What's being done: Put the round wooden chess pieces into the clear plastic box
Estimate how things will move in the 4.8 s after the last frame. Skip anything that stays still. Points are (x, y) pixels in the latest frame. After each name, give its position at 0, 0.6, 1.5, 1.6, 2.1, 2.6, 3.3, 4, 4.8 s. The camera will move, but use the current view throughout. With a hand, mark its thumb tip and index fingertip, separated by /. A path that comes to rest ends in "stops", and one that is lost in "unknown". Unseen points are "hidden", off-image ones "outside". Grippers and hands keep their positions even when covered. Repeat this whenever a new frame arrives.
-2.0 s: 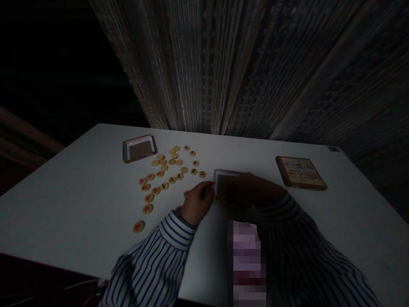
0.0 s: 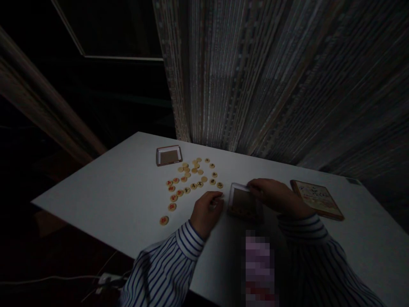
round wooden chess piece with red character: (164, 220) (163, 215) (162, 208) (162, 206) (164, 198) hidden hidden hidden hidden
left hand: (221, 201)/(222, 195) (170, 218)/(168, 208) (160, 209)/(165, 202) (161, 206)/(165, 199) (163, 199)/(167, 195) (169, 178)/(172, 172) (177, 174)/(179, 170) stops
right hand: (253, 189)/(248, 189) (226, 195)/(223, 195) (211, 194)/(209, 194) (210, 193)/(208, 193) (210, 184)/(210, 184) (211, 179)/(209, 179) (210, 178)/(206, 176) (204, 180)/(204, 180) (202, 177)/(204, 179)

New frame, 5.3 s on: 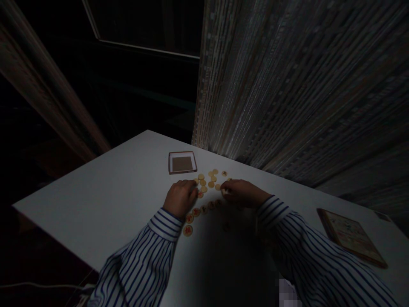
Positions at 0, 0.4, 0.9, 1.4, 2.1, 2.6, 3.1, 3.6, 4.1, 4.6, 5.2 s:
round wooden chess piece with red character: (201, 177) (201, 177) (201, 177) (201, 177) (201, 177) (201, 177) (201, 177) (201, 177) hidden hidden (205, 167)
left hand: (195, 189)/(197, 184) (195, 190)/(196, 184) (195, 190)/(195, 185) (193, 189)/(194, 184) (189, 185)/(189, 183) (184, 182)/(185, 178) (182, 174)/(182, 171) (197, 174)/(201, 170) (204, 176)/(204, 180) (205, 175)/(207, 178) (205, 166)/(206, 165)
right hand: (226, 196)/(221, 190) (227, 196)/(222, 190) (228, 195)/(221, 189) (227, 196)/(222, 188) (227, 195)/(224, 193) (226, 197)/(222, 193) (224, 196)/(224, 194) (224, 194)/(225, 194) (230, 189)/(226, 184) (229, 186)/(225, 181) (226, 185)/(222, 181)

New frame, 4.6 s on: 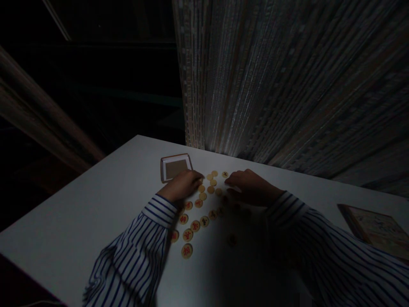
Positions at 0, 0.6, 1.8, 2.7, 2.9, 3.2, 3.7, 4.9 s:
round wooden chess piece with red character: hidden (201, 172) (205, 173) (200, 179) (199, 183) stops
round wooden chess piece with red character: (219, 192) (219, 192) (215, 178) (216, 176) (220, 176) (222, 179) (223, 182) (223, 186)
left hand: (201, 182)/(204, 184) (199, 172)/(202, 169) (204, 169)/(210, 171) (202, 171)/(206, 170) (197, 172)/(200, 171) (188, 176)/(191, 178) (188, 185)/(192, 188) (193, 190)/(194, 191)
right hand: (230, 191)/(225, 186) (226, 191)/(222, 186) (213, 182)/(210, 173) (217, 181)/(214, 175) (220, 181)/(217, 175) (223, 183)/(220, 177) (224, 185)/(222, 183) (225, 187)/(221, 183)

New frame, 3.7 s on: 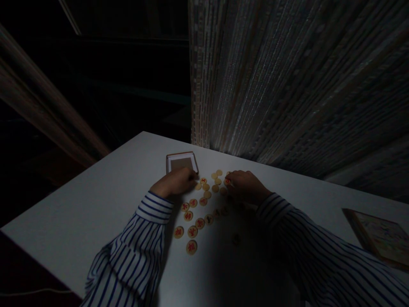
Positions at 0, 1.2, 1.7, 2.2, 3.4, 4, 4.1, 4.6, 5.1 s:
left hand: (194, 183)/(197, 186) (198, 188)/(198, 189) (197, 188)/(198, 190) (200, 185)/(203, 184) (204, 183)/(205, 186) stops
right hand: (229, 184)/(227, 182) (230, 186)/(226, 182) (228, 185)/(224, 181) (228, 187)/(221, 181) (224, 189)/(218, 183) (225, 188)/(218, 182) (225, 188)/(219, 182) (228, 186)/(222, 181) (229, 185)/(222, 180)

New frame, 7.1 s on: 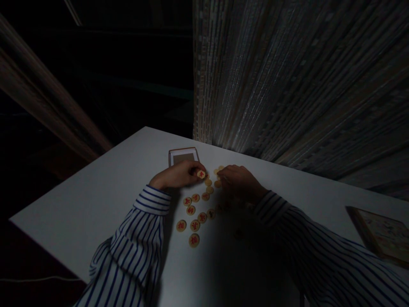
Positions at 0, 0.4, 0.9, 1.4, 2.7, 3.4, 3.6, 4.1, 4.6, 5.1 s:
round wooden chess piece with red character: (201, 174) (200, 175) (199, 179) (199, 182) (197, 184) (197, 184) (197, 184) (197, 184) hidden hidden
round wooden chess piece with black character: (210, 190) (210, 190) (210, 190) (210, 190) (210, 190) (209, 189) (209, 189) (209, 183) (210, 182) (213, 178)
left hand: (203, 180)/(206, 176) (204, 178)/(204, 178) (201, 183)/(200, 184) (201, 185)/(200, 186) (198, 186)/(193, 188) (197, 187)/(199, 184) (198, 186)/(199, 179) (198, 183)/(201, 175) (199, 178)/(205, 174) (205, 177)/(210, 180)
right hand: (223, 179)/(217, 176) (224, 179)/(218, 176) (228, 177)/(223, 173) (235, 171)/(231, 169) (219, 190)/(214, 186) (211, 193)/(207, 189) (210, 193)/(206, 189) (212, 191)/(210, 188) (213, 187)/(211, 183) (216, 184)/(211, 178)

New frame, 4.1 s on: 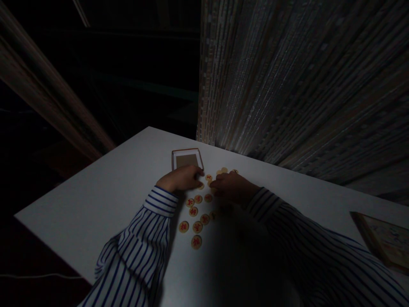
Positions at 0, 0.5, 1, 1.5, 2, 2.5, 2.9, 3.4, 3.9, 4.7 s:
round wooden chess piece with black character: (212, 185) (213, 184) (216, 180) (218, 179) (219, 179) (219, 177) (219, 177) (219, 176) (219, 181) (229, 188)
left hand: (201, 185)/(204, 176) (203, 180)/(208, 175) (209, 179)/(213, 182) (214, 179)/(216, 186) (215, 181)/(216, 184) (218, 182)/(216, 182) (220, 181)/(218, 181) (223, 180)/(216, 189) (221, 179)/(214, 191) (231, 186)/(226, 195)
right hand: (215, 193)/(213, 189) (216, 189)/(215, 185) (219, 186)/(215, 180) (220, 185)/(215, 178) (221, 182)/(215, 176) (222, 182)/(216, 174) (223, 183)/(216, 173) (221, 185)/(214, 176) (223, 186)/(216, 177) (235, 193)/(226, 183)

